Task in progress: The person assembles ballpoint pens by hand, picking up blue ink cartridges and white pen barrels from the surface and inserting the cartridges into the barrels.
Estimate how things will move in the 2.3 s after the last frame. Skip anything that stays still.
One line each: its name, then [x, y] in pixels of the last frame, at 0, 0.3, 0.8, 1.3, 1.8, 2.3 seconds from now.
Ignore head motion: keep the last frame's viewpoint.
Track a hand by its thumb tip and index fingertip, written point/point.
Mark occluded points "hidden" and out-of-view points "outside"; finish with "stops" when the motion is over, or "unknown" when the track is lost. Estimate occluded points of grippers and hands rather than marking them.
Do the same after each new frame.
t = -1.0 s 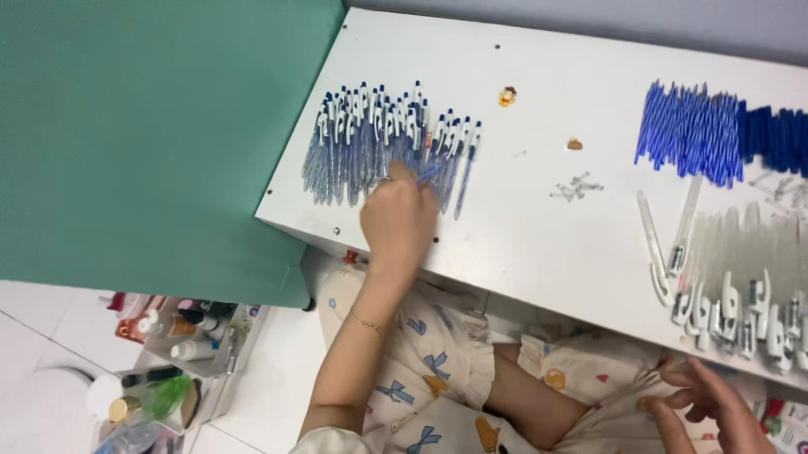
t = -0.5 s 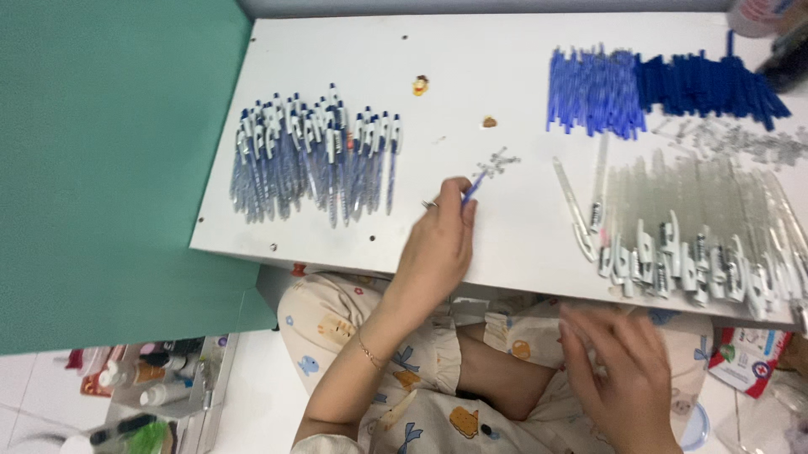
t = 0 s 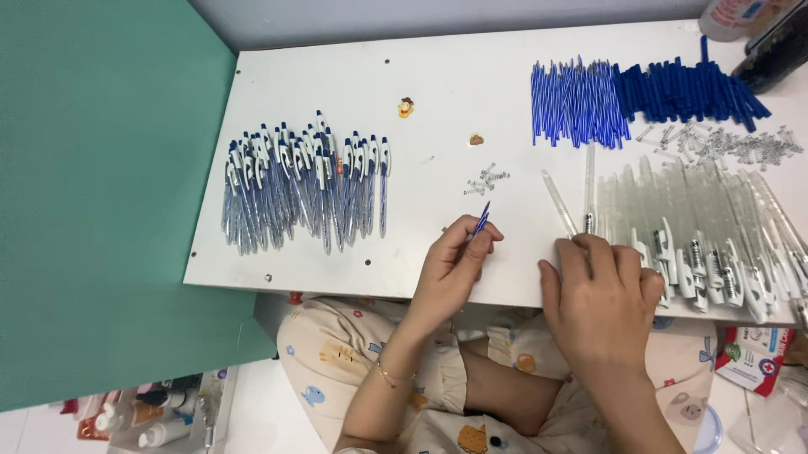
pair of blue ink cartridges: [480, 224] [462, 226] [455, 223] [454, 231] stops
clear pen barrel with white clip: [563, 214] [563, 214] [530, 172] [494, 163] [492, 166] [485, 183]
left hand: [484, 233]/[495, 241] [460, 231]/[483, 231] [463, 231]/[467, 227] [468, 237]/[460, 240] stops
right hand: [548, 264]/[562, 250] [545, 233]/[557, 207] [538, 194]/[554, 178] [493, 178]/[505, 172] [499, 177]/[500, 175] [495, 189]/[497, 185]

